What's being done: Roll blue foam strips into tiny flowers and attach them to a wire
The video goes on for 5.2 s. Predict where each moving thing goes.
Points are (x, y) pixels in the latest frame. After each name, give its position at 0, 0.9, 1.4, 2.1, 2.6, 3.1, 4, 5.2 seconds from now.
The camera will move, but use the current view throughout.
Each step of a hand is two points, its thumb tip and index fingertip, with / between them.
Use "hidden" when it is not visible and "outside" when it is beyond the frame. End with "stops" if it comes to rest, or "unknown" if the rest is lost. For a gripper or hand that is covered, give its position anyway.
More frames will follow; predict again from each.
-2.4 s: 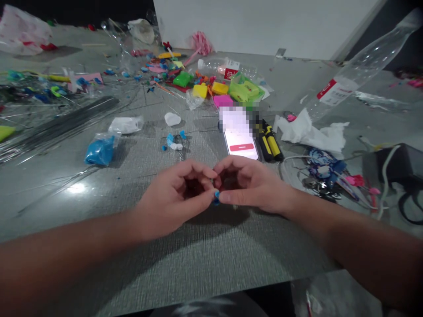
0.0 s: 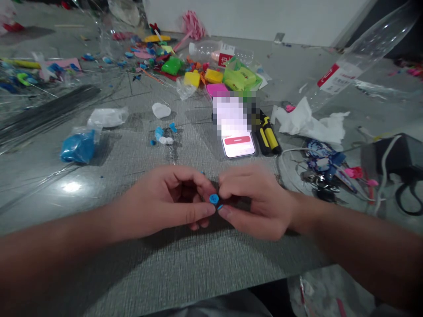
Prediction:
small blue foam flower: (214, 199) (215, 204) (216, 210) (216, 217) (215, 216) (215, 208) (211, 203) (211, 203)
left hand: (214, 210)/(214, 200) (213, 217)/(216, 207) (212, 228)/(216, 208) (211, 232)/(221, 216) (208, 231)/(221, 217) (208, 209)/(216, 208) (192, 183)/(195, 181) (200, 180)/(207, 177)
right hand: (223, 213)/(239, 215) (224, 215)/(248, 218) (223, 223)/(259, 221) (219, 235)/(254, 227) (218, 231)/(253, 227) (222, 180)/(250, 193) (218, 172)/(245, 186) (214, 181)/(211, 183)

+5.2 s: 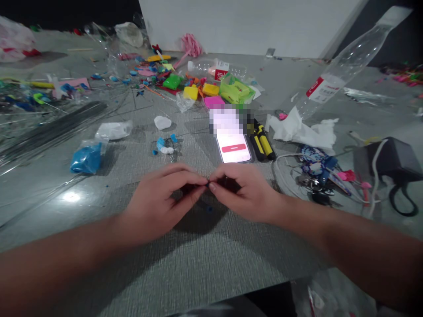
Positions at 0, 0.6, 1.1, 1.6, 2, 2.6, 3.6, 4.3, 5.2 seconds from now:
tiny blue foam petal: hidden hidden (212, 174) (210, 176) hidden hidden hidden hidden (222, 187)
left hand: (199, 187)/(205, 184) (199, 188)/(207, 187) (201, 187)/(204, 183) (197, 189)/(206, 184) (196, 185)/(205, 179) (193, 188)/(203, 185) (196, 183)/(202, 181) (206, 192)/(210, 195) (204, 197)/(209, 199)
right hand: (212, 187)/(210, 189) (211, 190)/(212, 194) (215, 177)/(213, 177) (213, 180)/(209, 179) (208, 186)/(207, 190) (212, 175)/(212, 177) (208, 180)/(208, 183) (211, 198)/(198, 197) (217, 191)/(210, 181)

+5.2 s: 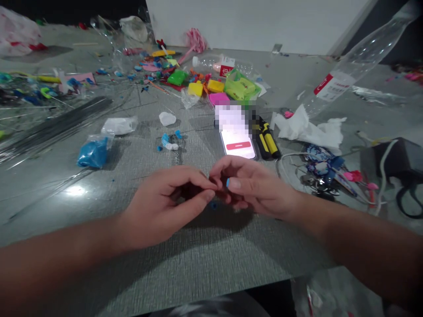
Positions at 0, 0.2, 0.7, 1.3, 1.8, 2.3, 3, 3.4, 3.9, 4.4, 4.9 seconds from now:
tiny blue foam petal: (228, 183) (227, 170) (225, 185) (231, 206) (224, 210) hidden hidden hidden hidden hidden hidden
left hand: (210, 193)/(214, 195) (205, 196)/(212, 192) (211, 211)/(218, 203) (216, 213)/(218, 204) (216, 219)/(218, 209) (216, 213)/(217, 203) (214, 222)/(227, 215) (215, 223)/(231, 211) (216, 212)/(219, 209) (209, 210)/(213, 203) (199, 185)/(201, 184)
right hand: (223, 187)/(216, 177) (227, 172)/(228, 173) (226, 187)/(224, 184) (233, 208)/(246, 219) (226, 216)/(241, 219) (226, 219)/(245, 219) (223, 226)/(243, 222) (219, 221)/(241, 219) (226, 189)/(241, 201) (221, 181)/(239, 196) (221, 177)/(242, 191)

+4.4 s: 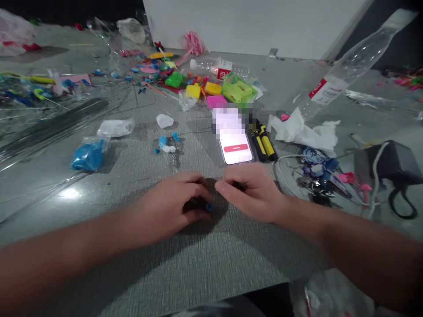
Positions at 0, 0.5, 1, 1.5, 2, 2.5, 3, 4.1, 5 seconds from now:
tiny blue foam petal: hidden hidden hidden hidden hidden (217, 184) (224, 179) (213, 170) (210, 195)
left hand: (206, 213)/(211, 206) (196, 188)/(199, 187) (204, 181)/(206, 185) (212, 183)/(208, 191) (212, 182)/(209, 190) (207, 187)/(205, 195) (203, 189)/(203, 192) (201, 182)/(204, 179) (212, 194)/(212, 194)
right hand: (219, 185)/(236, 199) (218, 180)/(239, 195) (215, 188)/(210, 182) (216, 185)/(210, 185) (217, 185)/(210, 186) (222, 187)/(225, 191) (229, 183)/(231, 189) (218, 171)/(213, 172) (218, 196)/(203, 199)

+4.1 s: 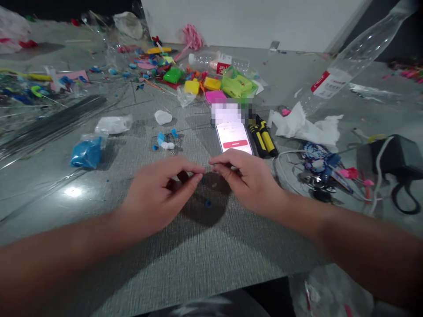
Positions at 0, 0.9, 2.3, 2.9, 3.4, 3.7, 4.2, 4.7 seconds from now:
small blue foam flower: (209, 203) (209, 203) (209, 203) (208, 204) (208, 204) (207, 204) (209, 188) (208, 184)
tiny blue foam petal: (211, 166) (208, 190) (215, 191) (217, 184) (217, 174) (219, 169) (229, 170) (222, 186)
left hand: (200, 178)/(202, 175) (210, 189)/(210, 190) (205, 193)/(206, 193) (210, 206)/(204, 200) (207, 210)/(213, 202) (203, 209)/(207, 203) (212, 195)/(212, 187) (210, 194)/(213, 182)
right hand: (217, 167)/(212, 168) (217, 192)/(200, 195) (220, 194)/(217, 194) (221, 185)/(217, 187) (219, 178)/(216, 177) (222, 168)/(221, 175) (231, 171)/(229, 181) (226, 191)/(224, 190)

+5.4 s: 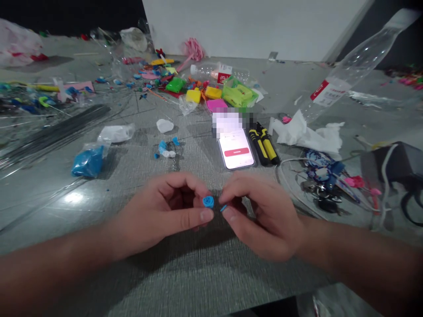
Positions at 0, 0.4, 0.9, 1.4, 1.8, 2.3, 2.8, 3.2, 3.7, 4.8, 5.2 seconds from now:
small blue foam flower: (208, 202) (211, 207) (212, 213) (214, 214) (215, 220) (214, 232) (211, 221) (215, 219) (212, 212) (207, 221) (207, 221)
tiny blue foam petal: (223, 208) (225, 214) (221, 216) (220, 219) (220, 227) hidden hidden hidden hidden hidden hidden
left hand: (213, 214)/(209, 202) (210, 220)/(215, 203) (212, 228)/(218, 210) (214, 228)/(220, 216) (213, 235)/(222, 219) (213, 249)/(235, 229) (212, 237)/(221, 219) (213, 223)/(221, 216) (210, 215)/(215, 211) (202, 195)/(202, 198) (201, 192)/(203, 197)
right hand: (229, 211)/(225, 212) (227, 222)/(237, 230) (225, 222)/(234, 230) (226, 231)/(254, 234) (222, 238)/(251, 239) (219, 245)/(250, 247) (226, 233)/(249, 236) (226, 181)/(244, 199) (219, 183)/(236, 197) (215, 185)/(232, 197) (215, 184)/(231, 196)

